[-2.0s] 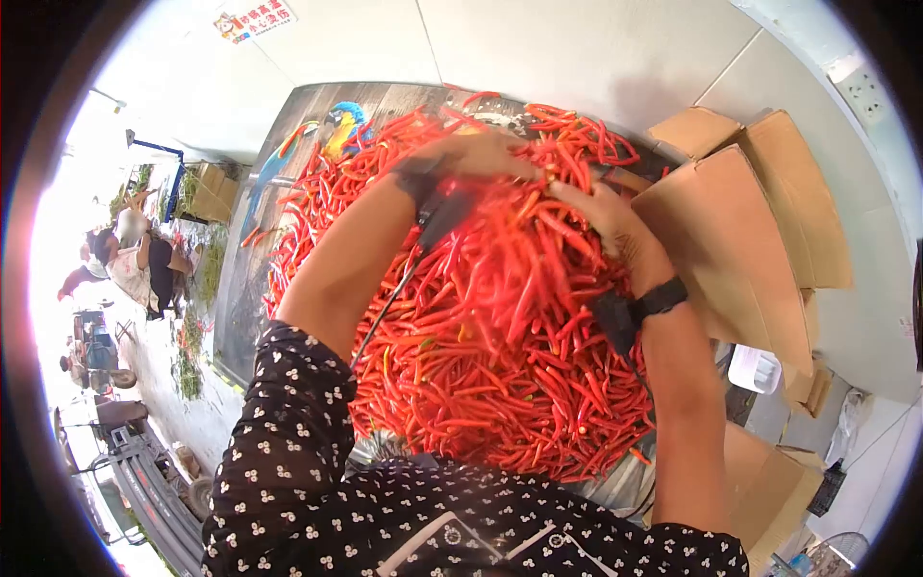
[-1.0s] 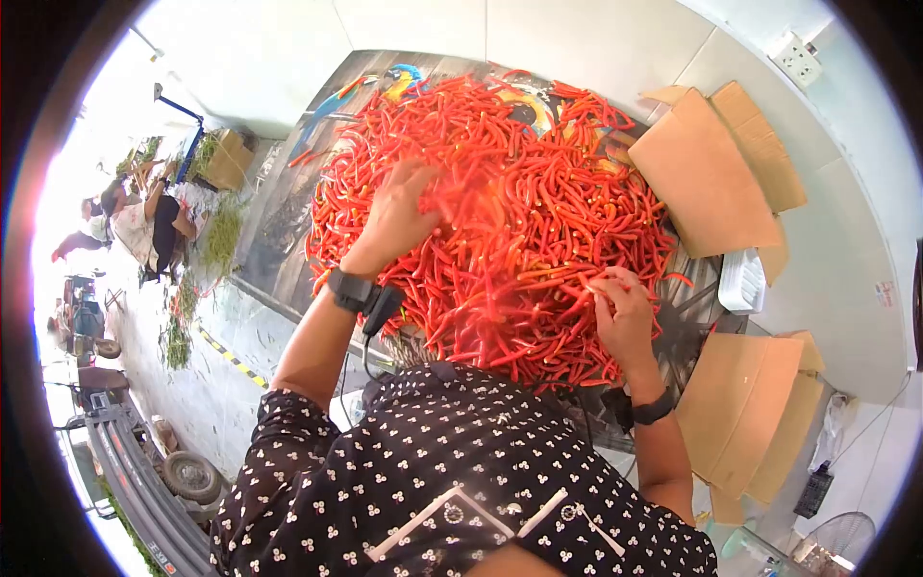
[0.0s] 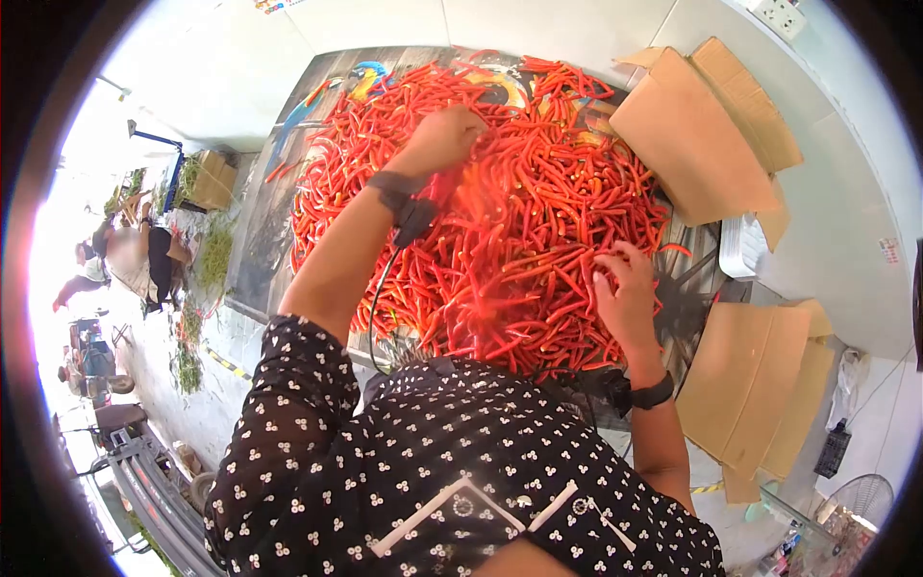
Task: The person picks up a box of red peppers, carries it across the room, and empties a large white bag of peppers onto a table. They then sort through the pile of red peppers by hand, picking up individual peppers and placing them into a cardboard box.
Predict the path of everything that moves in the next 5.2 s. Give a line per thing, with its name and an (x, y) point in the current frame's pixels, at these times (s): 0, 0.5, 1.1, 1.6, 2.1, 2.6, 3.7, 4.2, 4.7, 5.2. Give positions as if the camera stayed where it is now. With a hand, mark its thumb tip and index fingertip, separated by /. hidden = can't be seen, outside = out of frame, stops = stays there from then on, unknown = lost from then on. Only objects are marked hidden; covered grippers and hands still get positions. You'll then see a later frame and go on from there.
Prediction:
handful of orange-red chili peppers: hidden (529, 262) (500, 263) (509, 246) (567, 281) (559, 293) (533, 244) (558, 243) (555, 235) (593, 255)
left hand: (475, 134)/(481, 131) (516, 269)/(526, 253) (457, 277)/(471, 266) (453, 278)/(464, 269) (495, 298)/(505, 293) (507, 288)/(503, 282) (509, 224)/(502, 220) (410, 95)/(399, 88) (451, 98)/(449, 99) (521, 253)/(535, 210)
right hand: (599, 278)/(602, 261) (542, 265)/(539, 245) (496, 267)/(509, 254) (509, 252)/(516, 240) (574, 248)/(569, 256) (559, 263)/(557, 273) (534, 213)/(525, 219) (555, 215)/(556, 228) (549, 215)/(549, 224) (598, 232)/(594, 235)

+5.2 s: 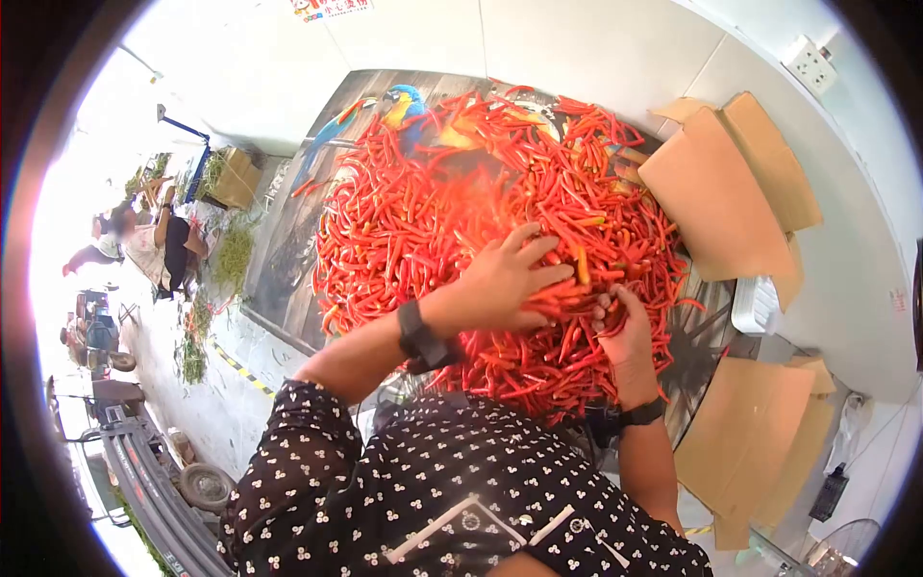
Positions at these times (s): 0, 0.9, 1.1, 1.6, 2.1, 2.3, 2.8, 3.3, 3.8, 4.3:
handful of orange-red chili peppers: (613, 312) (625, 251) (627, 238) (593, 319) (569, 330) (587, 328) (594, 316) (598, 315) (597, 323) (596, 324)
left hand: (546, 309)/(564, 269) (448, 240)/(447, 226) (453, 243)/(456, 232) (465, 249)/(466, 239) (559, 313)/(563, 305) (524, 283)/(532, 272) (518, 259)/(521, 253) (533, 257)/(544, 242) (461, 230)/(475, 225) (481, 233)/(484, 222)
right hand: (620, 290)/(616, 292) (599, 229)/(598, 222) (624, 244)/(631, 239) (591, 302)/(588, 301) (577, 292)/(558, 290) (595, 300)/(589, 294) (612, 291)/(594, 295) (625, 288)/(590, 285) (605, 296)/(592, 300) (603, 298)/(593, 305)

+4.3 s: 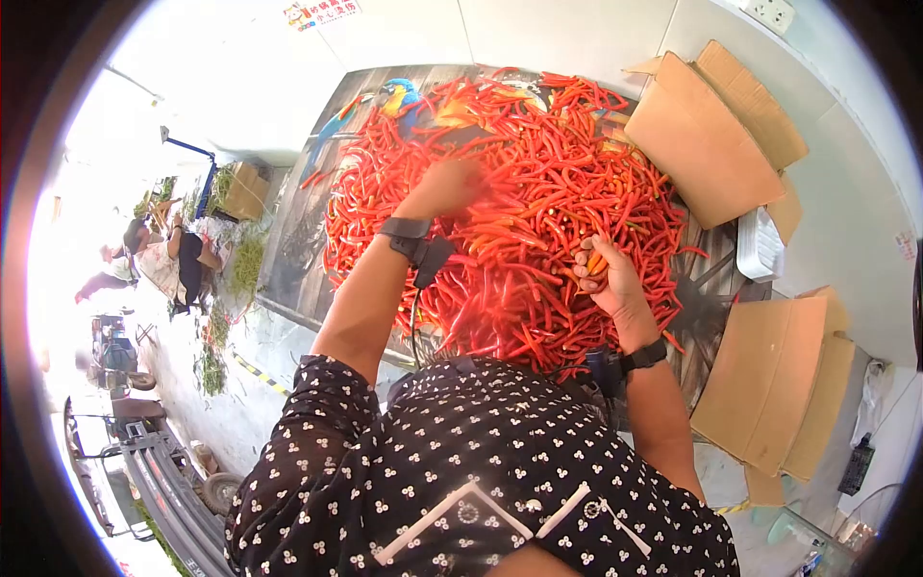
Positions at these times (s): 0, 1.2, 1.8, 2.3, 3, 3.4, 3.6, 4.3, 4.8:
pile of red chili peppers: (505, 221) (505, 221) (505, 221) (505, 221) (505, 221) (504, 222) (506, 225) (476, 210) (517, 226)
handful of orange-red chili peppers: (594, 263) (586, 259) (826, 92) hidden hidden hidden hidden hidden hidden
handful of greenish-red chili peppers: hidden hidden hidden hidden (571, 249) (586, 258) stops
left hand: (475, 189)/(478, 181) (504, 177)/(503, 172) (500, 229)/(493, 223) (504, 213)/(496, 212) (564, 228)/(562, 217) (370, 176)/(356, 167) (365, 186)/(350, 186) (504, 153)/(509, 132) (414, 129)/(407, 127)
right hand: (597, 236)/(589, 244) (590, 228)/(576, 233) (806, 77)/(799, 79) (646, 205)/(651, 205) (590, 218)/(576, 228) (584, 232)/(579, 243) (581, 231)/(579, 243) (588, 232)/(589, 241) (587, 228)/(585, 238)

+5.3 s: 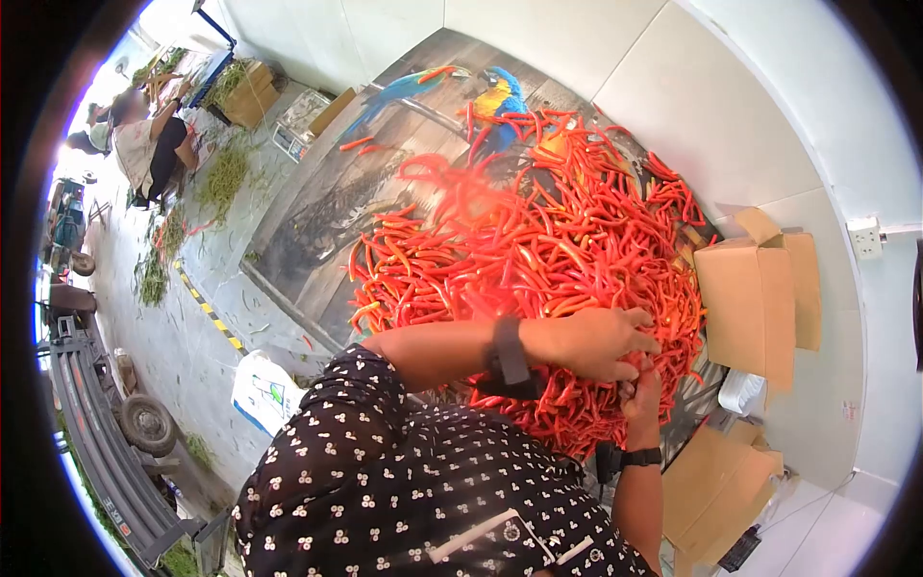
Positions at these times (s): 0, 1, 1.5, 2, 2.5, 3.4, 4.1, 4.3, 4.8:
handful of greenish-red chili peppers: (633, 378) (634, 375) (633, 379) (649, 346) (642, 343) (628, 357) (630, 366) stops
left hand: (631, 368)/(654, 340) (514, 258)/(514, 231) (614, 273)/(608, 269) (622, 349)/(624, 341) (553, 359)/(568, 348) (576, 302)/(566, 297) (561, 315)/(566, 300) (460, 208)/(458, 199) (455, 195)/(459, 196)
right hand: (644, 352)/(640, 362) (644, 354)/(637, 361) (644, 357)/(637, 361) (658, 337)/(648, 338) (636, 335)/(633, 331) (622, 343)/(617, 343) (643, 350)/(634, 354) stops

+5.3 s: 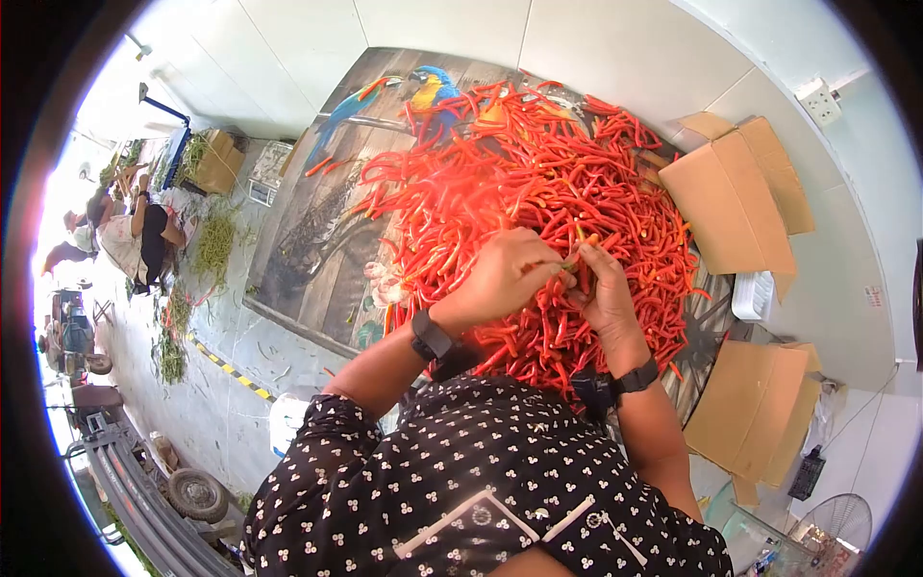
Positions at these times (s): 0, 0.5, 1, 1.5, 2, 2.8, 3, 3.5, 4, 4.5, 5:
pile of red chili peppers: (541, 238) (541, 238) (542, 244) (537, 244) (533, 245) (524, 246) (520, 244) stops
handful of greenish-red chili peppers: (580, 267) (585, 289) (621, 297) (626, 306) (625, 304) (622, 308) (611, 288) (574, 276) (575, 279) (558, 270) (638, 248)
left hand: (550, 262)/(552, 259) (549, 240)/(557, 249) (542, 283)/(565, 266) (466, 182)/(470, 166) (487, 272)/(501, 240) (360, 191)/(370, 173) (373, 209)/(383, 197) (430, 249)/(436, 233) (437, 234)/(435, 230) (519, 272)/(515, 278) (547, 272)/(541, 265)
right hand: (586, 245)/(580, 249) (588, 274)/(572, 270) (621, 282)/(619, 279) (626, 289)/(622, 289) (625, 288)/(618, 286) (626, 289)/(619, 285) (613, 275)/(606, 271) (570, 256)/(560, 255) (572, 260)/(564, 258) (556, 255)/(547, 250) (647, 225)/(637, 231)

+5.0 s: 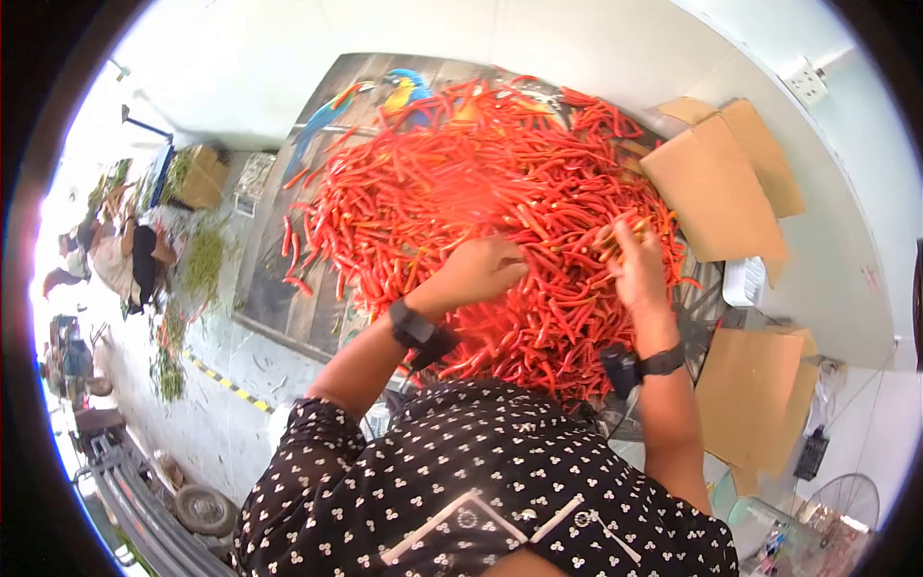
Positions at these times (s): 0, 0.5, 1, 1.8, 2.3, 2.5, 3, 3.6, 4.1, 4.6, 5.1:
handful of greenish-red chili peppers: (617, 242) (757, 148) hidden hidden hidden hidden hidden hidden hidden hidden hidden
left hand: (524, 272)/(519, 265) (507, 275)/(501, 249) (510, 281)/(489, 209) (559, 214)/(526, 157) (494, 109)/(471, 89) (486, 158)/(487, 139) (495, 230)/(490, 228) (542, 234)/(531, 232) (517, 178)/(514, 176) (513, 138)/(512, 132) (460, 174)/(457, 177)
right hand: (625, 218)/(616, 225) (776, 127)/(786, 126) (604, 190)/(623, 170) (581, 148)/(563, 157) (610, 94)/(601, 99) (576, 182)/(577, 165) (572, 258)/(572, 250) (576, 174)/(566, 179) (552, 138)/(562, 132) (566, 187)/(572, 191) (557, 139)/(552, 136)

